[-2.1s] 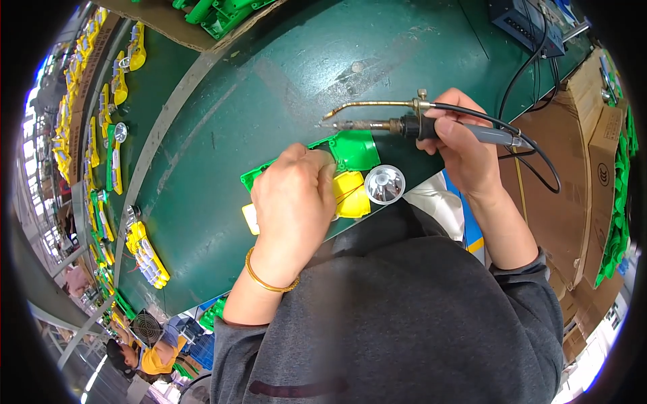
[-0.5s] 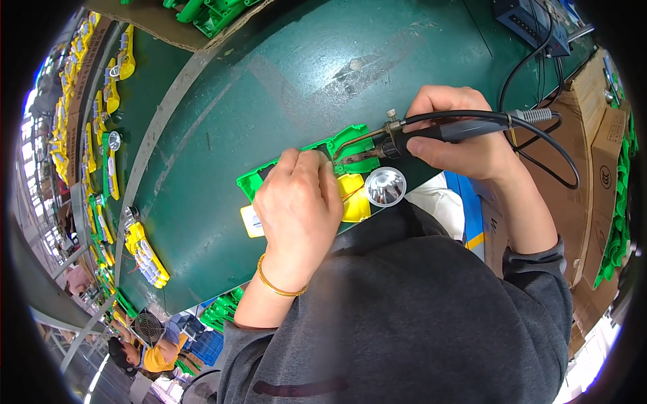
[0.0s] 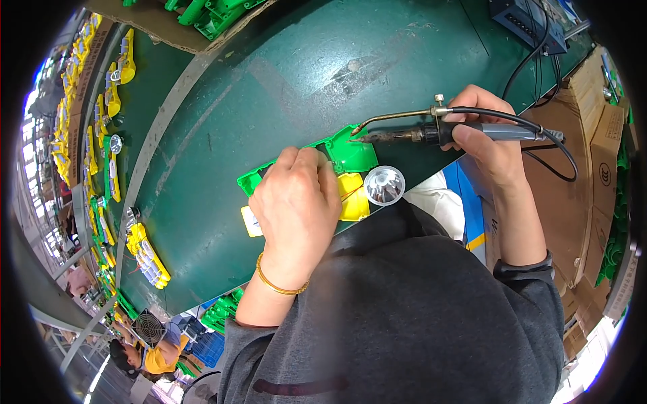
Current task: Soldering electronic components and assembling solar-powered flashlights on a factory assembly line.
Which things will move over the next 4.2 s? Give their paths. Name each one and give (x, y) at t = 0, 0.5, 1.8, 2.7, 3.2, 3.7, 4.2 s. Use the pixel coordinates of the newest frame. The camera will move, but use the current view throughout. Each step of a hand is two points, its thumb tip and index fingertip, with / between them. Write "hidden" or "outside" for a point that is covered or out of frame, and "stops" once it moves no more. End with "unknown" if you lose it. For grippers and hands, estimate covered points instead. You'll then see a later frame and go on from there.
soldering iron with solder feed tube: (443, 133) (455, 126) (431, 128) (468, 109) (469, 101) (470, 81) (464, 79)
green solar-panel flashlight shell: (323, 155) (323, 155) (323, 155) (323, 155) (342, 140) (364, 178) (135, 81)
yellow flashlight body with reflector: (343, 200) (343, 200) (343, 200) (343, 200) (343, 200) (372, 202) (138, 98)
left hand: (319, 168)/(316, 172) (290, 160)/(281, 151) (334, 157)/(333, 158) (352, 149)/(348, 148) (313, 141)/(309, 121) (331, 221)/(338, 177) (143, 117)/(127, 94)
right hand: (453, 132)/(450, 120) (474, 120)/(460, 113) (435, 134)/(436, 120) (487, 105)/(474, 99) (489, 95)/(474, 90) (486, 75)/(475, 74) (482, 75)/(470, 73)

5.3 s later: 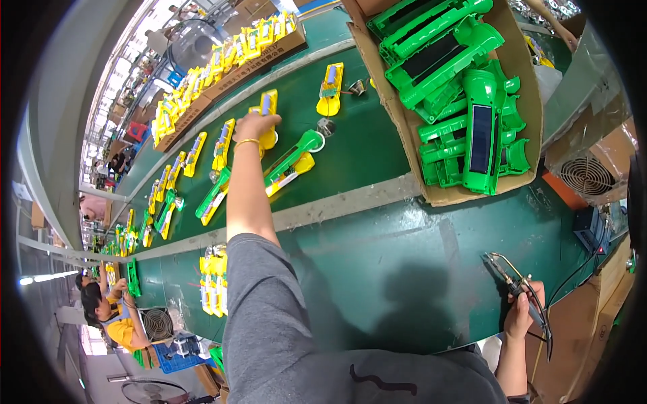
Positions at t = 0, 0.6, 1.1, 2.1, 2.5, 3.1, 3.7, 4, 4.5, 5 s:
soldering iron with solder feed tube: (518, 290) (523, 283) (517, 287) (534, 282) (486, 321) (463, 304) (488, 336) (486, 333) (503, 321) (531, 307)
yellow flashlight body with battery: (268, 117) (293, 249) (293, 276) stops
yellow flashlight body with battery: (254, 126) (274, 246) (278, 270) stops
yellow flashlight body with battery: (331, 89) (331, 89) (331, 89) (419, 306) (432, 322) (442, 319) (453, 320) stops
left hand: (274, 121)/(258, 119) (287, 273)/(275, 252) (302, 223)/(279, 187) (401, 312)/(421, 283) (406, 353)/(413, 347) (427, 327)/(436, 324) (433, 324)/(436, 323) (433, 325)/(436, 324) (434, 322)/(435, 320) (476, 222)/(466, 208)
right hand: (524, 293)/(524, 288) (529, 285)/(528, 278) (523, 289)/(523, 282) (542, 288)/(538, 280) (501, 324)/(497, 314) (473, 308)/(471, 301) (494, 338)/(500, 330) (488, 339)/(496, 330) (508, 325)/(510, 317) (538, 308)/(534, 304)

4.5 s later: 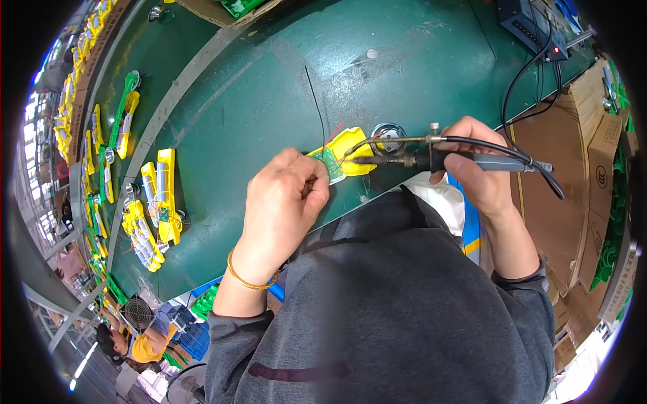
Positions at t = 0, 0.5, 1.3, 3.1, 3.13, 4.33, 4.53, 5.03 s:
soldering iron with solder feed tube: (433, 161) (475, 133) (486, 119) (373, 135) (371, 134) (441, 102) (426, 93) (440, 89)
green solar-panel flashlight shell: outside outside (302, 104) (337, 136) (337, 136) (337, 136) (351, 125) (358, 123)
left hand: (319, 185)/(317, 183) (274, 20)/(252, 15) (304, 139)/(303, 118) (289, 153)/(286, 157) (289, 153)/(287, 157) (275, 140)/(270, 128) (352, 144)/(349, 131) (364, 132)/(364, 128)
right hand: (443, 165)/(442, 152) (489, 133)/(479, 129) (504, 122)/(492, 112) (375, 140)/(382, 127) (374, 140)/(382, 127) (453, 102)/(448, 96) (445, 91)/(430, 87) (464, 87)/(449, 83)

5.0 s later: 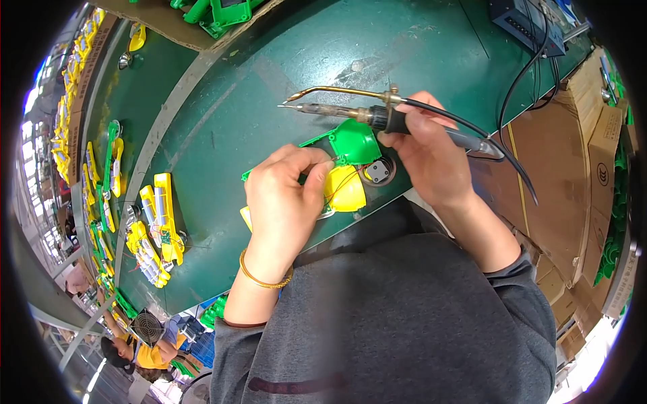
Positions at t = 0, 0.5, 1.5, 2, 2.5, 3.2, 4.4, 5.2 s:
soldering iron with solder feed tube: (390, 119) (417, 124) (426, 129) (423, 124) (419, 122) (500, 83) (429, 83) (439, 98)
yellow flashlight body with battery: (332, 194) (332, 194) (332, 194) (332, 194) (332, 194) (332, 194) (342, 182) (134, 103)
green solar-panel flashlight shell: (321, 151) (335, 142) (335, 142) (335, 142) (335, 142) (335, 142) (334, 149) (125, 102)
left hand: (321, 166)/(321, 162) (341, 180)/(345, 175) (334, 159)/(330, 169) (336, 160)/(334, 164) (339, 157)/(337, 161) (343, 152)/(339, 158) (337, 203)/(320, 161) (138, 121)/(121, 107)
right hand: (417, 114)/(401, 111) (445, 118)/(427, 112) (431, 137)/(433, 121) (433, 129)/(436, 115) (432, 125)/(434, 110) (517, 81)/(502, 74) (447, 81)/(439, 78) (453, 98)/(449, 95)

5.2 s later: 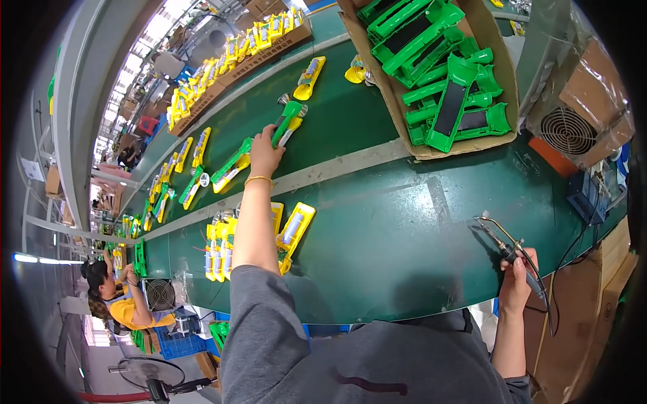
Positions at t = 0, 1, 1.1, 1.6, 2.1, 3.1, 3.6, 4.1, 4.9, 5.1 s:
soldering iron with solder feed tube: (511, 256) (518, 261) (513, 258) (474, 232) (475, 248) (489, 274) (500, 270) (542, 266) (522, 254) (517, 249)
yellow flashlight body with battery: (292, 234) (384, 263) (410, 260) (433, 260) (434, 261) (427, 272) stops
yellow flashlight body with battery: (288, 130) (280, 149) stops
green solar-panel flashlight shell: (450, 106) (450, 106) (450, 106) (450, 106) (450, 106) (450, 106) (450, 106) (450, 106) (407, 218) (430, 224)
left hand: (282, 147)/(274, 124) (368, 267)/(375, 242) (396, 273)/(396, 247) (393, 258)/(397, 247) (424, 271)/(428, 268) unknown
right hand: (518, 258)/(517, 255) (526, 264)/(523, 259) (523, 263)/(520, 256) (485, 235)/(479, 232) (484, 251)/(480, 246) (490, 279)/(499, 270) (501, 271)/(506, 263) (549, 267)/(545, 263) (528, 251)/(524, 248) (523, 248)/(519, 245)

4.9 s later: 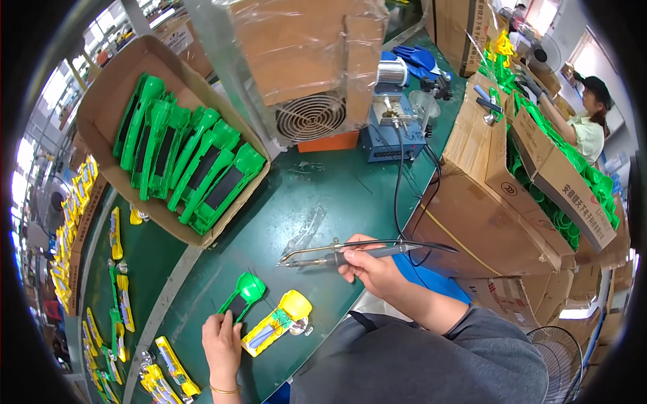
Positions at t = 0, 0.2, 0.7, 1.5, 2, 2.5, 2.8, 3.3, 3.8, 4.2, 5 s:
soldering iron with solder feed tube: (344, 259) (331, 262) (288, 247) (287, 278) (288, 279) (294, 293) (293, 295) (291, 298) (292, 297) (297, 291) (302, 276)
green solar-panel flashlight shell: (239, 301) (251, 296) (261, 295) (273, 305) (276, 304) stops
left hand: (235, 327)/(231, 315) (251, 310)/(248, 306) (253, 322)/(253, 312) (252, 326)/(249, 324) (252, 328)/(252, 323) (255, 326)/(255, 330) (255, 326)/(255, 330) (254, 327)/(255, 328) (254, 324)/(254, 327) (252, 324)/(252, 328) (260, 328)/(252, 324)
right hand: (347, 252)/(343, 252) (335, 257)/(331, 256) (292, 242)/(292, 243) (292, 273)/(293, 270) (293, 272)/(294, 269) (298, 291)/(296, 284) (297, 295)/(295, 287) (294, 301)/(294, 292) (297, 298)/(297, 291) (299, 293)/(300, 285) (307, 271)/(306, 268)

